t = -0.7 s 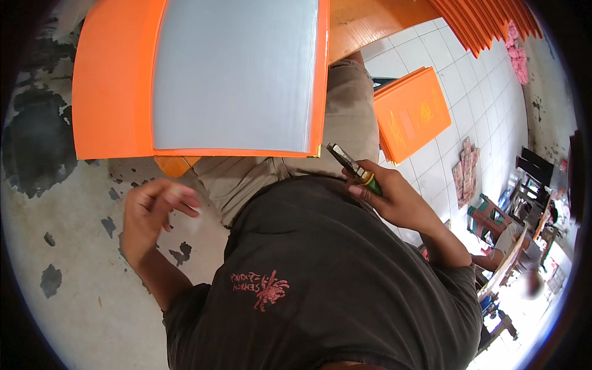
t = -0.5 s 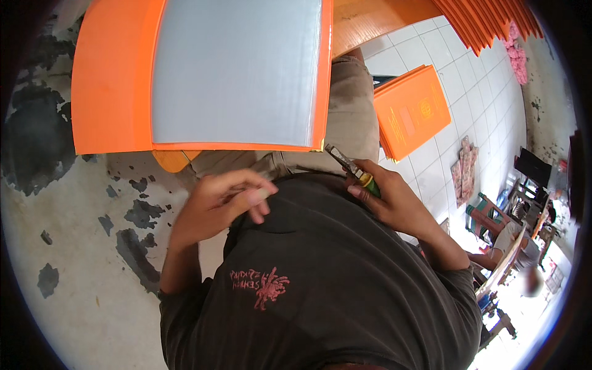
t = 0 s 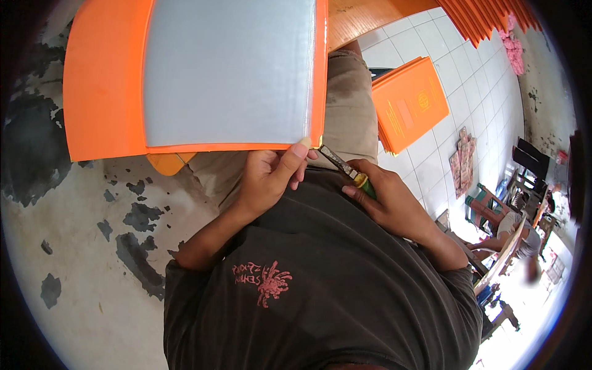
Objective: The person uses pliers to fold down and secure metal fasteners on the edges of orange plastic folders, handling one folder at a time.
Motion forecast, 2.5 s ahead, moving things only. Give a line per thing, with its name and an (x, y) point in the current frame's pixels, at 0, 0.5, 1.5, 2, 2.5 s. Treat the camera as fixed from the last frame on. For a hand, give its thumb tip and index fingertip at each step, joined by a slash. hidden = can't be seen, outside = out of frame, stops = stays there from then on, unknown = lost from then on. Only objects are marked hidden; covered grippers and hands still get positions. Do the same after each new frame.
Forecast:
pliers with green and yellow handles: (352, 173) (351, 172) (353, 174) (351, 174) (360, 157)
left hand: (301, 143)/(311, 156) (308, 144)/(313, 156) (311, 150)/(316, 158) (309, 150)/(314, 157) (306, 146)/(309, 162)
right hand: (346, 191)/(349, 169) (346, 190)/(350, 167) (341, 186)/(355, 171) (343, 189)/(354, 171) (364, 171)/(361, 149)

